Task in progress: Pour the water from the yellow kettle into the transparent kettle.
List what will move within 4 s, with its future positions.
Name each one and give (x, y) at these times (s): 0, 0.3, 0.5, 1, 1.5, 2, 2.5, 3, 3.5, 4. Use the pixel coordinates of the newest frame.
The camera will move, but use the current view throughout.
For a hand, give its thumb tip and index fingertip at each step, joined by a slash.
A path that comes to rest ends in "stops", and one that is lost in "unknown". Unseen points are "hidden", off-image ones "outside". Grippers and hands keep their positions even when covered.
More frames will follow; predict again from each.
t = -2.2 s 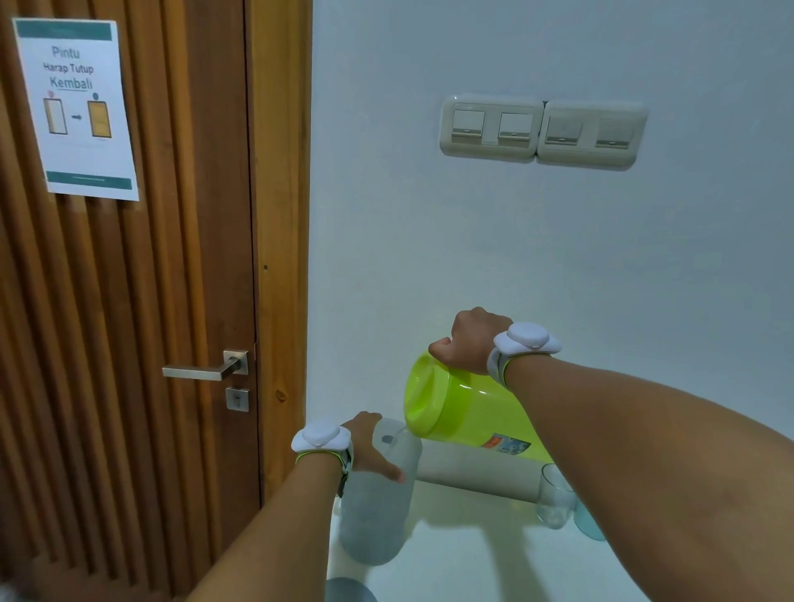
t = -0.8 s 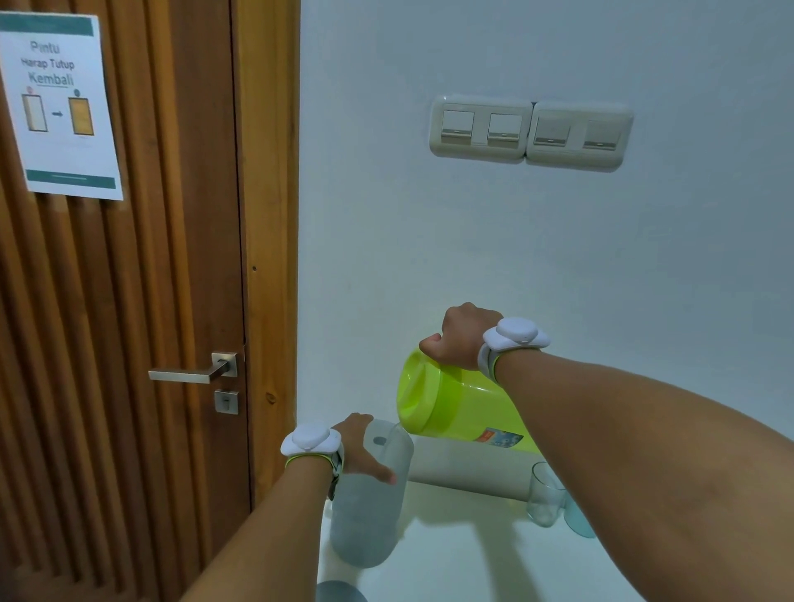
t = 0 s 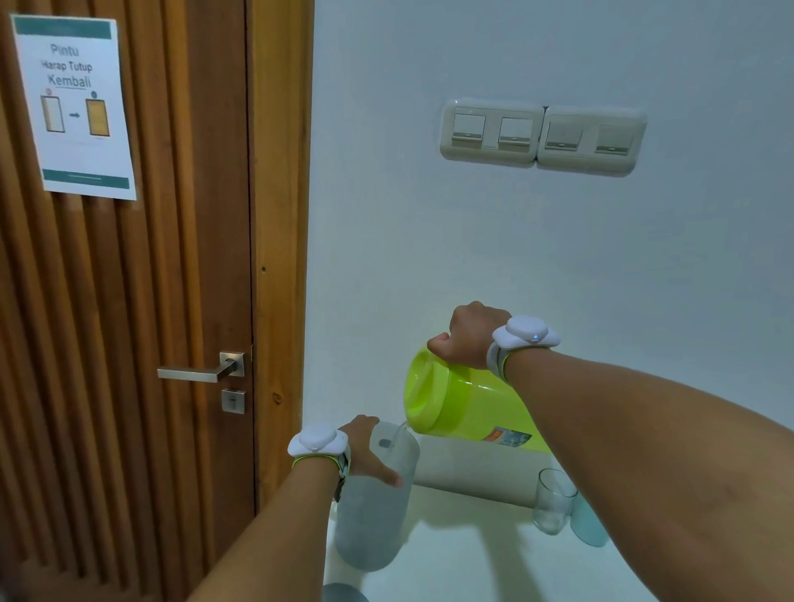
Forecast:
left hand: (402, 481)/(381, 435) (405, 482)/(381, 432) (403, 481)/(379, 430) (403, 482)/(379, 426) (401, 479)/(380, 433) (400, 475)/(378, 420) (403, 481)/(378, 426) (403, 482)/(378, 434) (402, 480)/(375, 424) (399, 477)/(376, 420)
right hand: (443, 335)/(467, 340) (442, 336)/(466, 340) (441, 336)/(466, 342) (438, 338)/(462, 342) (432, 340)/(457, 344) (435, 340)/(459, 342) (432, 341)/(458, 343) (426, 342)/(449, 343) (423, 345)/(447, 346) (422, 350)/(444, 350)

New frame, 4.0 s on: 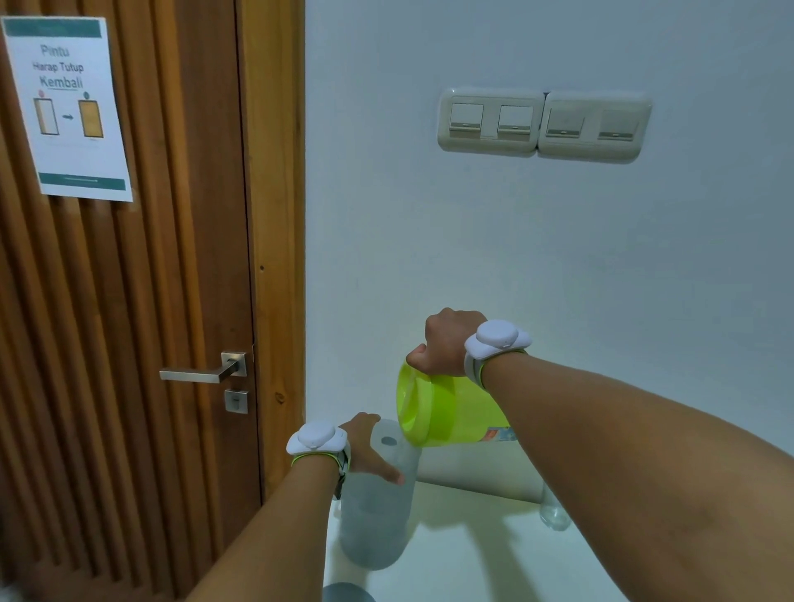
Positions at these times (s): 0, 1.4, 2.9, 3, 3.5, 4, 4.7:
yellow-green plastic kettle: (469, 403) (469, 404) (470, 403) (470, 400) (476, 395) (479, 391) (473, 385)
right hand: (423, 347)/(445, 346) (420, 348)/(440, 348) (416, 352)/(439, 351) (417, 351)/(440, 350) (422, 344)/(445, 342) (423, 340)/(447, 338) (411, 337)/(432, 335)

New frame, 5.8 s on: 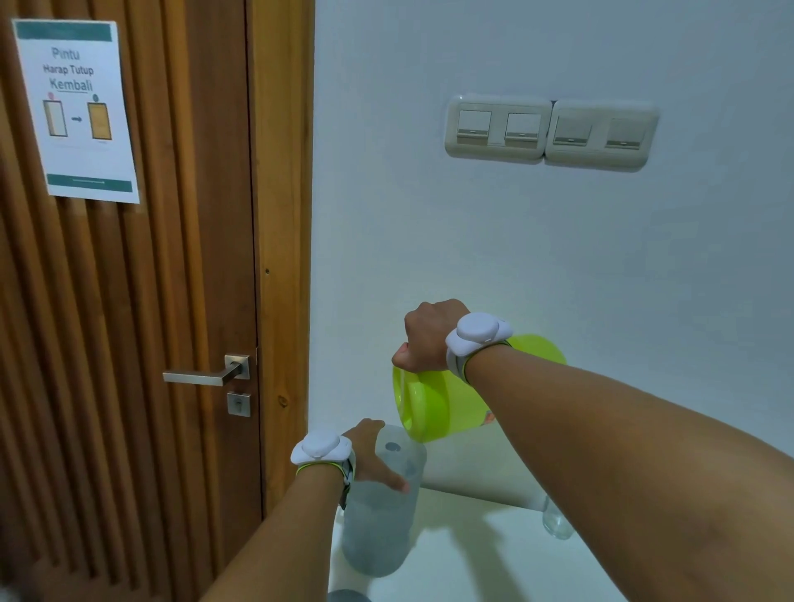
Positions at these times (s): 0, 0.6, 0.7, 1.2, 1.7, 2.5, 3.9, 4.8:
yellow-green plastic kettle: (471, 387) (475, 390) (474, 389) (476, 388) (473, 387) (471, 394) (470, 392) (494, 445)
right hand: (408, 342)/(427, 340) (410, 345)/(429, 344) (409, 345)/(429, 344) (410, 350)/(427, 348) (409, 352)/(428, 351) (408, 360)/(429, 358) (409, 360)/(430, 359) (478, 368)/(498, 386)

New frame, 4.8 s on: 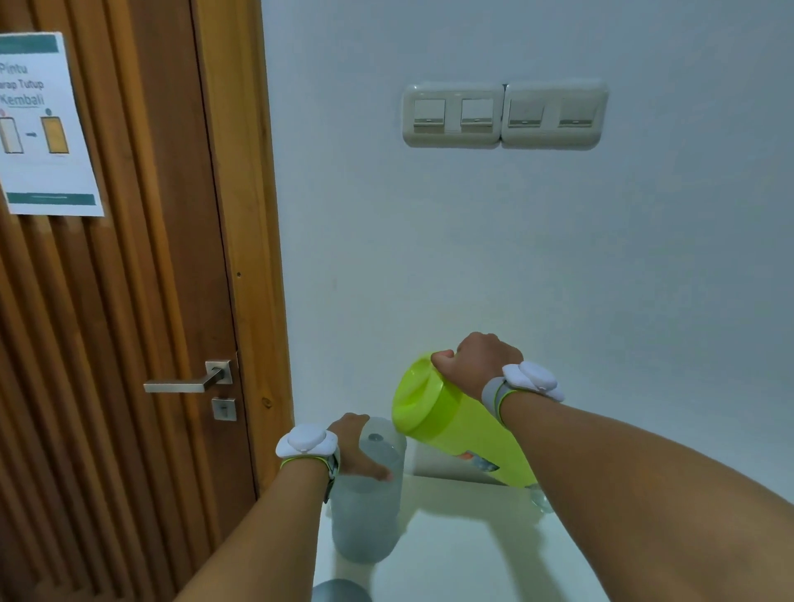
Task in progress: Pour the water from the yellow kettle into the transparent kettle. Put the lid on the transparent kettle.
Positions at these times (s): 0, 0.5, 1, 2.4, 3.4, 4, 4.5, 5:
yellow-green plastic kettle: (469, 425) (465, 451) (474, 457) (476, 445) stops
round grey-blue kettle lid: (340, 593) (340, 593) (340, 593) (340, 593) (340, 593) outside (341, 567) (370, 458)
left hand: (393, 471)/(376, 437) (412, 446)/(374, 406) (415, 448)/(378, 414) (384, 456)/(353, 440) outside (302, 594)/(276, 590) (289, 551)/(294, 584) (326, 451)/(327, 484)
right hand: (447, 351)/(466, 367) (497, 382)/(512, 408) (525, 404)/(528, 434) (434, 430)/(424, 421) outside/(378, 600) outside/(369, 575) (358, 562)/(372, 532) (394, 450)/(400, 449)

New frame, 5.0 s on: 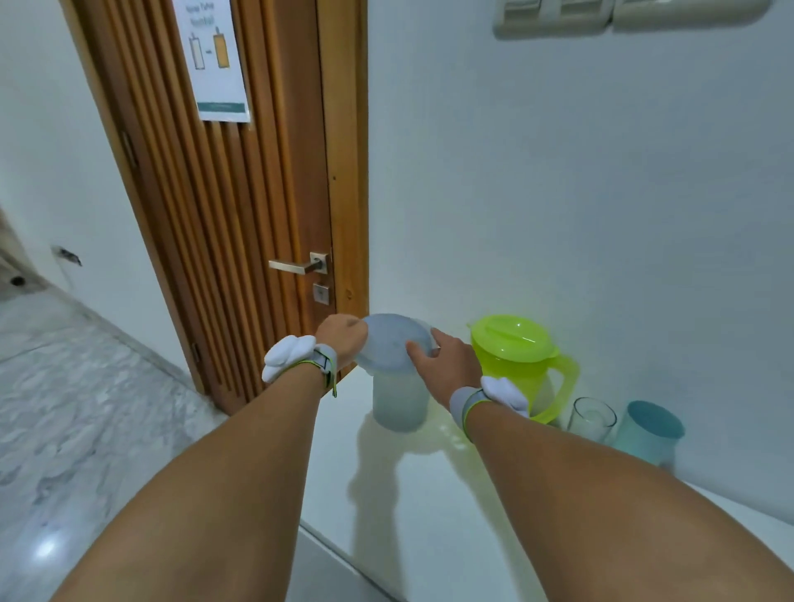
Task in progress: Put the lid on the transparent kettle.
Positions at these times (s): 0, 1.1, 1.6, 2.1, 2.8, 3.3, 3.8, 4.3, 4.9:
transparent plastic kettle: (401, 382) (401, 382) (401, 382) (401, 382) (401, 382) (401, 382) (396, 372) (386, 369) (372, 339)
round grey-blue kettle lid: (391, 341) (407, 335) (408, 337) (408, 337) (411, 339) (411, 340) (410, 338) (400, 337) (385, 315)
left hand: (358, 326)/(355, 351) (385, 325)/(386, 325) (385, 325)/(386, 320) (391, 325)/(390, 315) (393, 327)/(392, 317) (393, 327)/(373, 314) (386, 323)/(380, 340) (379, 319)/(370, 335) (371, 295)/(368, 311)
right hand: (411, 340)/(422, 345) (422, 329)/(431, 344) (420, 324)/(434, 329) (419, 326)/(433, 329) (419, 328)/(438, 327) (420, 329)/(442, 332) (419, 327)/(429, 342) (425, 329)/(417, 341) (402, 306)/(394, 316)

